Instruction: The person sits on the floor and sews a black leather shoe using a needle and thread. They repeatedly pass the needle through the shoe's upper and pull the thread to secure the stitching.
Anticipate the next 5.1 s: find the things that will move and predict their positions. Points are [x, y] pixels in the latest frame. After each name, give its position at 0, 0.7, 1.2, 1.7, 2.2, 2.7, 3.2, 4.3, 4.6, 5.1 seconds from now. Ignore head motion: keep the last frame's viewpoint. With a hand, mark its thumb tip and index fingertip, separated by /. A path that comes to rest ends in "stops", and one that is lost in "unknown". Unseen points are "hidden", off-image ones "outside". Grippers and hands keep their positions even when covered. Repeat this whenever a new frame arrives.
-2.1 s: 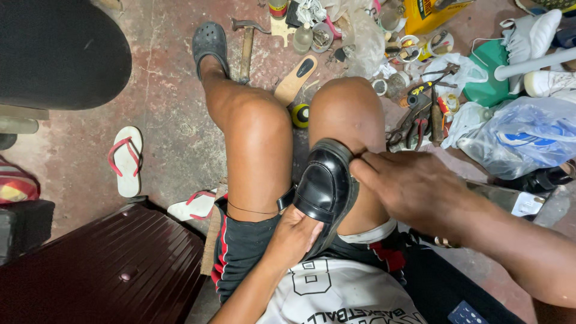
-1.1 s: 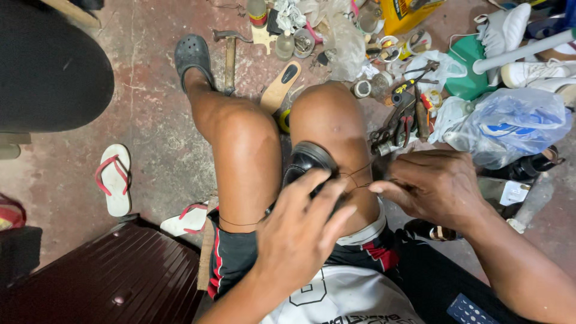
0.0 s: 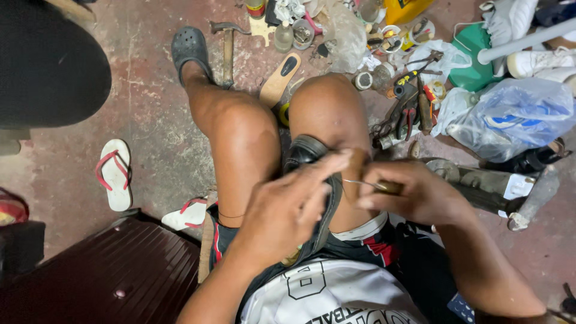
black leather loafer: [313, 184] [313, 184] [313, 184] [313, 184] [300, 198] [309, 197] [309, 197] [301, 197] [302, 196] [304, 189]
wooden-handled stitching awl: [383, 186] [402, 199] [543, 80] [398, 179] [346, 170] [378, 183] [375, 166] [322, 172] [334, 156] [348, 164]
black sewing thread: [347, 180] [352, 198] [349, 163] [354, 163] [248, 219] [258, 201] [343, 173] [270, 225] [269, 228] [245, 224]
left hand: [323, 197]/[336, 150] [352, 214]/[345, 149] [361, 220]/[321, 132] [301, 211]/[284, 167] [189, 241]/[184, 266] [280, 208]/[268, 211] [274, 227]/[257, 209] [267, 228]/[255, 246] [259, 239]/[244, 261] [306, 225]/[308, 208]
right hand: [364, 199]/[369, 190] [364, 207]/[368, 197] [508, 80]/[513, 76] [383, 183]/[372, 160] [313, 187]/[326, 143] [346, 206]/[348, 128] [353, 187]/[355, 170] [302, 164]/[312, 169] [315, 147]/[322, 157] [350, 132]/[337, 142]

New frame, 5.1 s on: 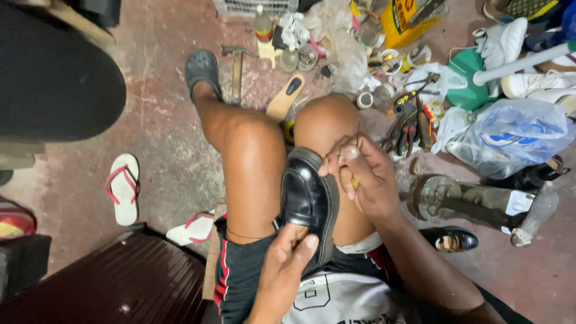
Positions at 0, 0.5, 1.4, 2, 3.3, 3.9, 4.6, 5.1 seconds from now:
black leather loafer: [309, 202] [312, 211] [321, 204] [320, 205] [331, 200] [329, 207] [330, 206] [323, 205]
wooden-handled stitching awl: [353, 178] [400, 207] [362, 170] [360, 166] [394, 180] [384, 183] [366, 172] [392, 176]
left hand: [311, 238]/[313, 222] [308, 225]/[310, 206] [334, 229]/[340, 218] [322, 245]/[330, 236] [326, 210]/[332, 222] [328, 220]/[337, 217] [324, 221]/[331, 224] [305, 231]/[319, 224]
right hand: [355, 147]/[342, 157] [378, 201]/[368, 183] [375, 186]/[350, 173] [350, 177]/[349, 168] [375, 190]/[375, 183] [371, 193]/[376, 186] [374, 193]/[368, 186] [370, 190]/[412, 182]

